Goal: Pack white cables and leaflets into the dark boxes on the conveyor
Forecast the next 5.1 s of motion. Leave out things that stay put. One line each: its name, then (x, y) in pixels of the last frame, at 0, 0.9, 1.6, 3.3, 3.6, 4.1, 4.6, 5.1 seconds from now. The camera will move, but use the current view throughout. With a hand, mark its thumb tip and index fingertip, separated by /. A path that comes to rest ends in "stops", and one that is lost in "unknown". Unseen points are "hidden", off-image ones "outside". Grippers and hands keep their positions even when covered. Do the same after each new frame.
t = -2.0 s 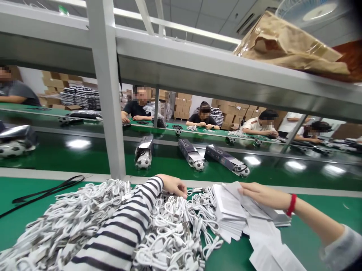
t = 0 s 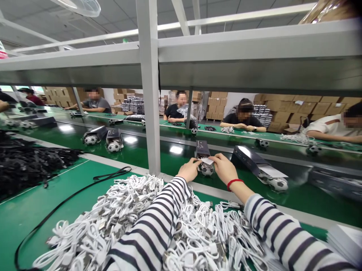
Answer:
white paper leaflet: (207, 160) (216, 161) (232, 164) hidden hidden hidden hidden hidden
coiled white cable: hidden hidden (206, 173) (204, 173) (201, 168) (196, 161) (190, 153) hidden
white paper leaflet: hidden hidden (282, 229) (243, 184) (209, 164) (203, 169) (206, 167) (206, 166)
left hand: (197, 167)/(202, 161) (206, 168)/(211, 165) (206, 176)/(208, 175) (202, 176)/(203, 175) (205, 159)/(207, 163) (201, 167)/(198, 169) (191, 165)/(195, 156) (177, 154)/(175, 149)
right hand: (215, 162)/(209, 159) (217, 166)/(213, 164) (294, 246)/(264, 194) (248, 173)/(246, 172) (212, 157)/(212, 160) (209, 165)/(207, 163) (211, 163)/(210, 164) (212, 163)/(210, 164)

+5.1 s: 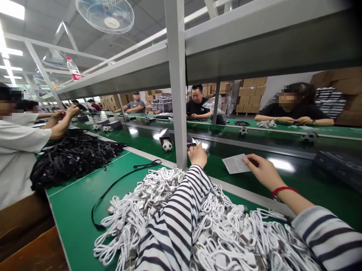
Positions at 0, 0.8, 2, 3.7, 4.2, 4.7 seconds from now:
white paper leaflet: (236, 163) (234, 153) (227, 156) (262, 164) stops
white paper leaflet: hidden hidden hidden (361, 260) outside outside
left hand: (203, 149)/(201, 143) (203, 139)/(208, 139) (250, 214)/(247, 213) (212, 149)/(214, 146) (218, 153)/(217, 151) (222, 158)/(223, 161)
right hand: (244, 160)/(243, 161) (248, 156)/(241, 153) (240, 164)/(232, 160) outside/(319, 221) unknown

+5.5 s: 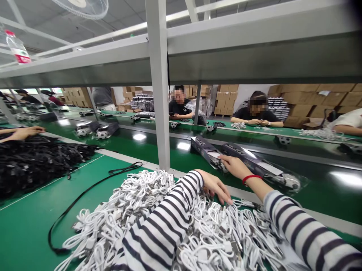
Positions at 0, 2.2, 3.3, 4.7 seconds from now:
white paper leaflet: (215, 155) (255, 165) (255, 165) hidden
coiled white cable: hidden (222, 181) (211, 165) (214, 160)
white paper leaflet: hidden (300, 208) (217, 165) (217, 167)
left hand: (233, 203)/(232, 203) (226, 182)/(221, 183) (211, 156)/(210, 163) (213, 153)/(212, 159)
right hand: (222, 161)/(217, 158) (312, 198)/(304, 192) (222, 160)/(219, 160) (222, 159)/(220, 161)

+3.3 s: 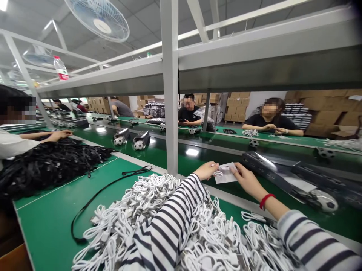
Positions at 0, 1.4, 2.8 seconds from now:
coiled white cable: (219, 172) (222, 168) (224, 178)
left hand: (219, 164)/(219, 170) (222, 161)/(220, 166) (228, 170)/(224, 178)

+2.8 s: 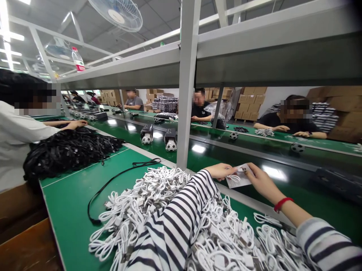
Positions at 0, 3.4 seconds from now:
coiled white cable: (235, 176) (158, 151)
left hand: (241, 169)/(235, 176) (181, 113)/(205, 116)

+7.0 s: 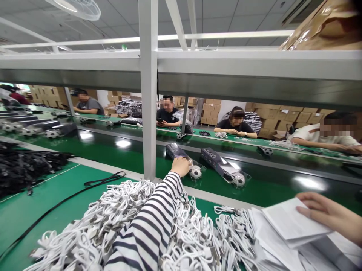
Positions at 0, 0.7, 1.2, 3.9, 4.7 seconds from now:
coiled white cable: hidden hidden hidden (199, 191) (193, 169)
white paper leaflet: hidden hidden hidden (209, 168) (196, 173)
left hand: (188, 166)/(191, 166) (192, 166)/(194, 169) (198, 204)/(202, 202) (200, 189)/(193, 193) (196, 161)/(193, 169)

